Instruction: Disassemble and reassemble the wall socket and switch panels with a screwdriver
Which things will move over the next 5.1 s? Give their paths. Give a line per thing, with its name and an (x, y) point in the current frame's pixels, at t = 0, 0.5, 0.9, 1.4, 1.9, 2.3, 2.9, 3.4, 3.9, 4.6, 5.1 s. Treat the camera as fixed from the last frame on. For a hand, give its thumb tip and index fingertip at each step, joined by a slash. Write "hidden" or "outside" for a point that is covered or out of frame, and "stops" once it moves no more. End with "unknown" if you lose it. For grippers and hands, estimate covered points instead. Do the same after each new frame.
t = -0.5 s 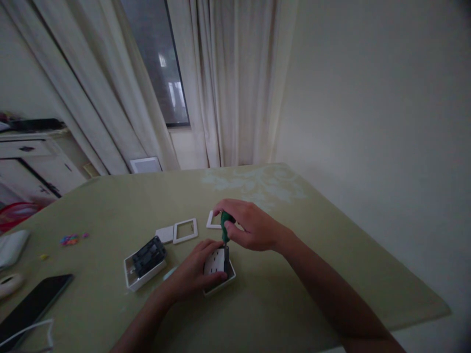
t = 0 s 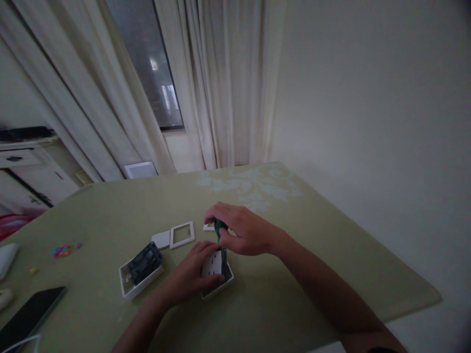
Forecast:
green-handled screwdriver: (219, 233) (224, 230) (230, 229) (230, 234) (240, 223) (244, 224) (253, 246) (255, 250) (253, 249) (247, 241) (240, 240)
black socket module with white face: (214, 266) (213, 266) (214, 262) (211, 262) (208, 226) (202, 227) (208, 239) (210, 241) (209, 241) (209, 244) (201, 241)
left hand: (221, 276)/(224, 248) (212, 282)/(228, 255) (208, 279)/(229, 249) (206, 274)/(224, 245) (208, 226)/(216, 217) (200, 220)/(212, 215) (203, 230)/(207, 226) (202, 229)/(209, 228) (201, 226)/(209, 223) (199, 228)/(210, 220) (182, 224)/(200, 212)
right hand: (217, 231)/(206, 228) (217, 229)/(207, 229) (226, 212)/(211, 205) (222, 220)/(205, 212) (231, 201)/(220, 193) (231, 198)/(219, 191) (211, 226)/(210, 227) (210, 229)/(210, 229) (206, 233)/(212, 224) (202, 236)/(206, 224) (203, 229)/(204, 213)

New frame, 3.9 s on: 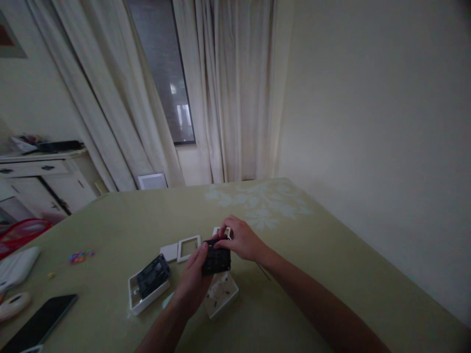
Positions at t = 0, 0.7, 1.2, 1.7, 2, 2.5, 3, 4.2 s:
green-handled screwdriver: (261, 269) (255, 260) (248, 258) (238, 235) (237, 235) (247, 239) (253, 244) (276, 276)
black socket module with white face: (216, 258) (217, 261) (210, 256) (208, 259) (211, 261) (228, 262) (234, 261) (226, 273)
white socket back box: (221, 293) (221, 293) (221, 293) (221, 293) (221, 293) (221, 293) (221, 293) (216, 284)
left hand: (210, 242)/(217, 238) (208, 243)/(218, 235) (192, 238)/(209, 226) unknown
right hand: (213, 248)/(220, 239) (210, 252)/(215, 239) (212, 245)/(213, 228) (211, 248)/(213, 233) (212, 247)/(216, 243) (232, 253)/(232, 250) (240, 254)/(241, 255) (233, 260)/(236, 259)

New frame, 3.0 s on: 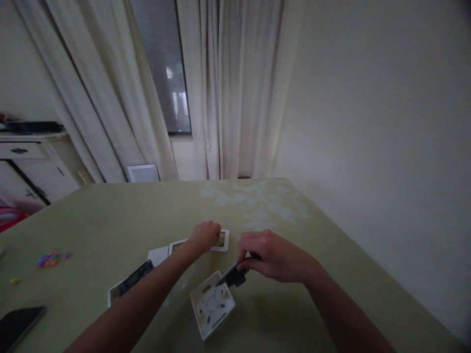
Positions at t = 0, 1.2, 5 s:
green-handled screwdriver: (255, 256) (277, 291) (283, 303)
black socket module with white face: (233, 276) (222, 284) (224, 260)
white socket back box: (213, 305) (209, 293) (221, 273)
left hand: (219, 237)/(216, 233) (186, 320)/(203, 308) (221, 270)/(217, 245)
right hand: (240, 267)/(241, 269) (230, 269)/(233, 268) (285, 245)/(283, 247)

